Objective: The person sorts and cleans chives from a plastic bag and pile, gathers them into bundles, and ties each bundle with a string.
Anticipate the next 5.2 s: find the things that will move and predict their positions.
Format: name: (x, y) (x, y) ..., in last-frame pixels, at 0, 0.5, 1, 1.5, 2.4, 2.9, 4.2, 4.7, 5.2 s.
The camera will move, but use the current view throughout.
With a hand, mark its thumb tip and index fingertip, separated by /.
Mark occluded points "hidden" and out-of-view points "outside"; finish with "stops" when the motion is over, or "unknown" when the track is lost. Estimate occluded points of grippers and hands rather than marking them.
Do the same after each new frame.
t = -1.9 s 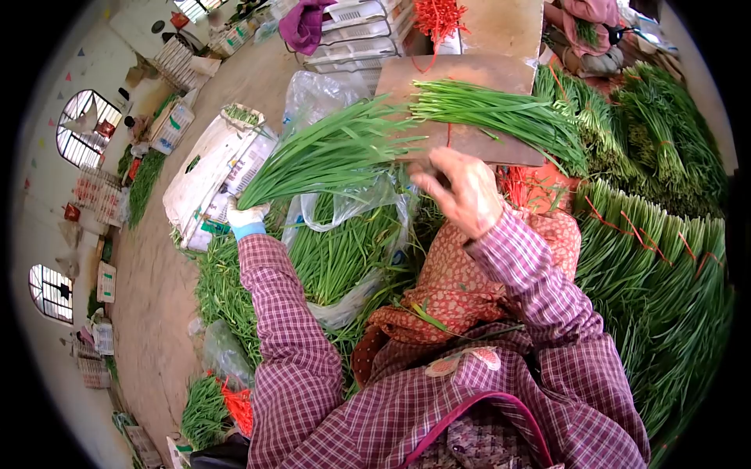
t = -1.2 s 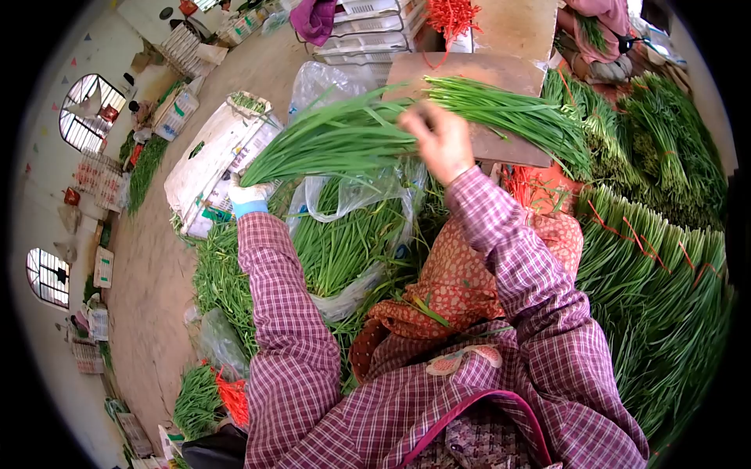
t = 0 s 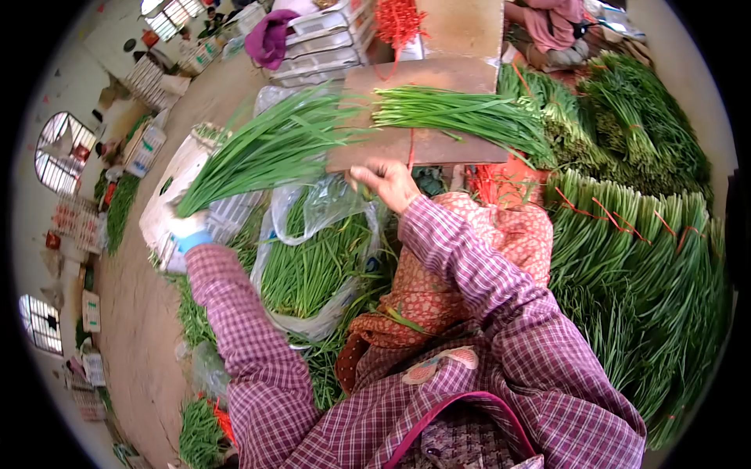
bunch of green chives: (268, 147) (334, 133) (497, 73) (448, 108) (460, 112) stops
large clear plastic bag of chives: (317, 258) (317, 258) (317, 258) (317, 258) (317, 258) (317, 258) (287, 245) (303, 248) (313, 250)
left hand: (166, 204)/(172, 201) (252, 88)/(260, 83) (428, 124)/(411, 96) (431, 138)/(422, 116) (294, 295)/(286, 290) (325, 335)/(315, 328) (264, 300)/(250, 302) (258, 306)/(264, 304) (266, 317)/(263, 317)
right hand: (352, 175)/(352, 180) (323, 182)/(325, 70) (472, 74)/(460, 41) (426, 118)/(424, 83) (331, 197)/(319, 182) (316, 295)/(296, 292) (289, 280)/(268, 265) (298, 283)/(279, 268) (299, 280)/(286, 266)

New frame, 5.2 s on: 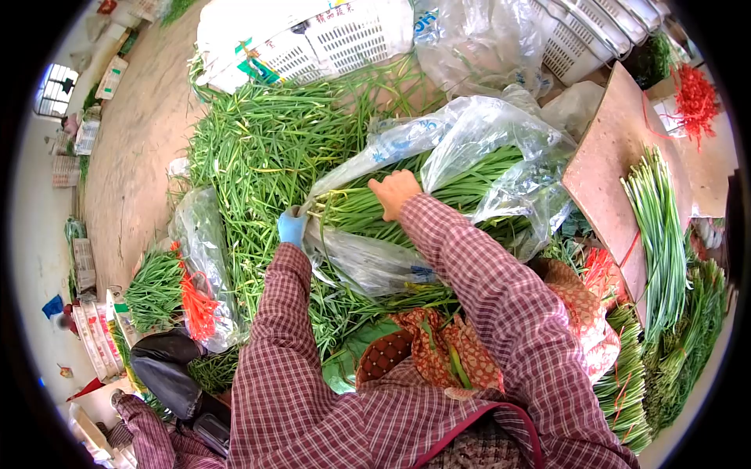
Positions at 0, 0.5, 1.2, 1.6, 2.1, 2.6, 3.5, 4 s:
bunch of green chives: (393, 202) (431, 162) (449, 203) (499, 186) (686, 246) (627, 394) (559, 298) (556, 270)
large clear plastic bag of chives: (428, 193) (440, 222) stops
left hand: (307, 212)/(303, 207) (337, 240)/(285, 201) (460, 221)/(442, 164) (509, 239)/(495, 160) (457, 232)/(457, 181) (617, 383)/(640, 304) (543, 320)/(547, 305) (514, 333)/(524, 318)
right hand: (388, 219)/(382, 187) (452, 190)/(457, 138) (458, 261)/(473, 139) (490, 209)/(505, 140) unknown

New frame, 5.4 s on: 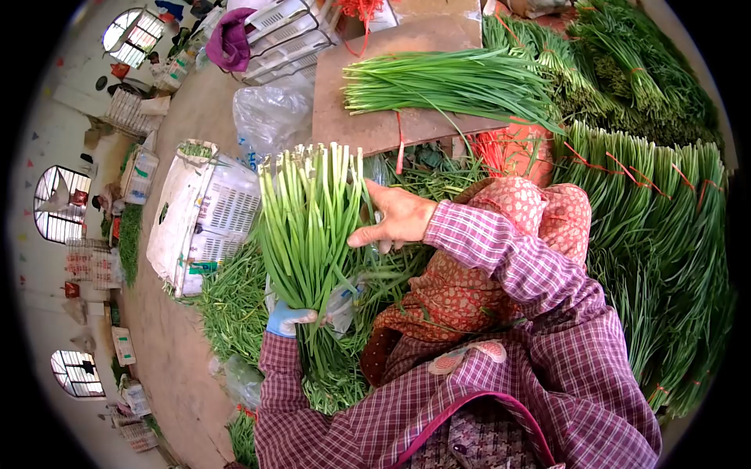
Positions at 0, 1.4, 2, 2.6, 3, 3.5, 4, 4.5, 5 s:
bunch of green chives: (311, 246) (310, 235) (309, 237) (301, 234) (284, 229) (309, 222) (309, 222) (309, 219) (297, 228)
left hand: (313, 312)/(319, 302) (325, 285)/(309, 250) (319, 287)/(312, 261) (311, 284)/(310, 265) (300, 275)/(291, 254) (317, 272)/(295, 239) (308, 271)/(278, 232) (299, 262)/(277, 215) (273, 268)/(265, 219)
right hand: (348, 237)/(355, 193) (325, 208)/(350, 175) (430, 125)/(435, 119) (393, 240)/(401, 242) (441, 234)/(441, 221) (328, 184)/(329, 169) (348, 197)/(343, 171) (380, 162)/(382, 156) (379, 183)/(402, 161)

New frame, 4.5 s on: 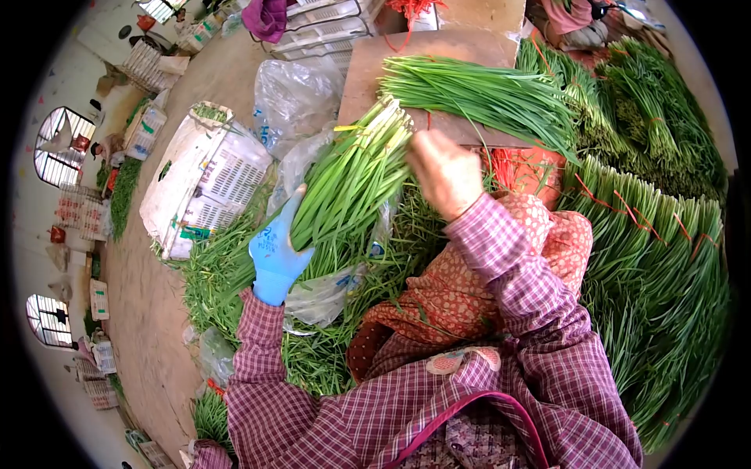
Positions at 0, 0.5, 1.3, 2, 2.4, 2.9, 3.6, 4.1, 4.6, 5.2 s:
bunch of green chives: (329, 199) (311, 207) (309, 216) (303, 226) (311, 231) (296, 233) (302, 235) (302, 245) (298, 240) (294, 240)
left hand: (310, 241)/(297, 189) (277, 244)/(283, 191) (271, 248)/(295, 201) (267, 241)/(303, 200) (271, 245)/(311, 212) (248, 262)/(275, 217) (259, 244)/(297, 217) (265, 247)/(305, 224) (247, 259)/(279, 227) (243, 265)/(271, 231)
right hand: (414, 156)/(419, 150) (412, 175)/(437, 159) (460, 173)/(463, 173) (365, 200)/(386, 188) (423, 182)/(436, 182) (457, 157)/(456, 150) (362, 191)/(378, 188) (389, 200)/(403, 197) (381, 172)/(391, 160) (448, 151)/(451, 150)

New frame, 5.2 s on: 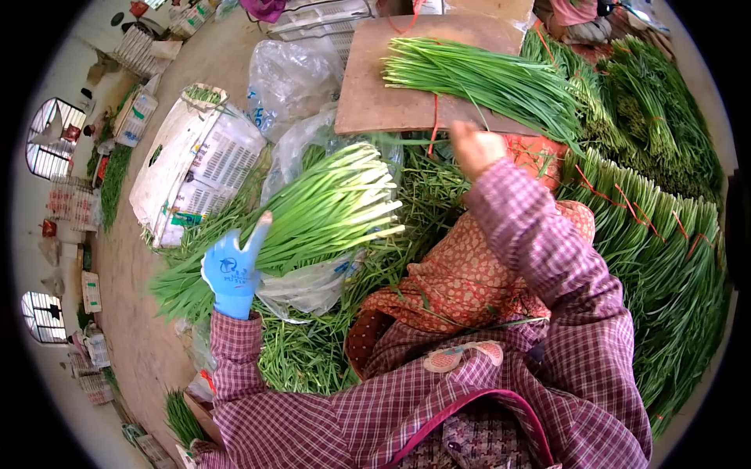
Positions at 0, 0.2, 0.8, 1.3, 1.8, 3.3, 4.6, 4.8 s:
bunch of green chives: (293, 225) (284, 225) (293, 209) (284, 212) (293, 203) (311, 221) (334, 234) (337, 235)
left hand: (238, 252)/(270, 215) (232, 260)/(252, 214) (251, 253)/(260, 203) (248, 255)/(254, 204) (262, 246)/(263, 196) (311, 271)/(312, 258) (336, 291)/(349, 276) (337, 286)/(348, 276)
right hand: (455, 135)/(458, 134) (497, 145)/(497, 138) (411, 190)/(417, 178) (452, 185)/(457, 176) (371, 182)/(379, 174) (380, 168)/(373, 160) (340, 200)/(339, 152) (355, 188)/(355, 156)

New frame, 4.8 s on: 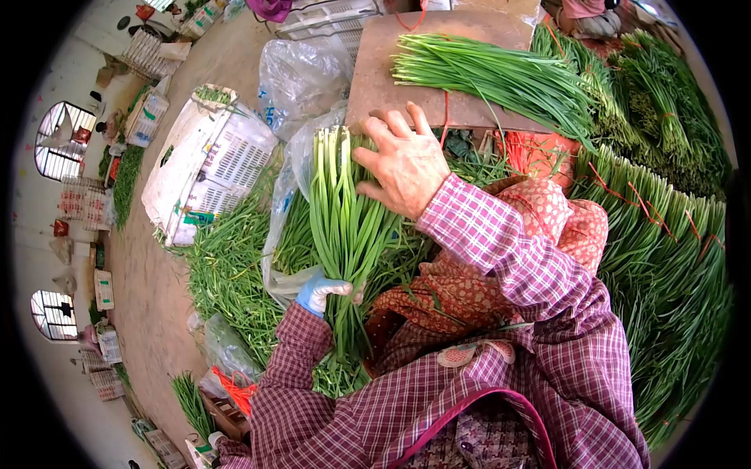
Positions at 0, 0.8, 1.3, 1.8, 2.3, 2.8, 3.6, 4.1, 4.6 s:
bunch of green chives: (349, 234) (355, 235) (297, 247) (374, 182) (432, 208) (389, 218) (394, 220) (396, 224) (398, 226)
left hand: (348, 285)/(359, 275) (350, 288)/(360, 275) (303, 299)/(311, 283) (390, 239)/(409, 227) (376, 288)/(395, 242) (325, 154)/(345, 119) (327, 165)/(338, 137) (314, 158)/(331, 135) (320, 151)/(336, 130)
right hand: (365, 187)/(365, 155) (378, 158)/(381, 143) (509, 123)/(516, 129) (400, 114)/(376, 124) (426, 161)/(388, 160) (366, 217)/(357, 156) (364, 145)/(391, 125) (351, 161)/(385, 119) (355, 139)/(382, 98)

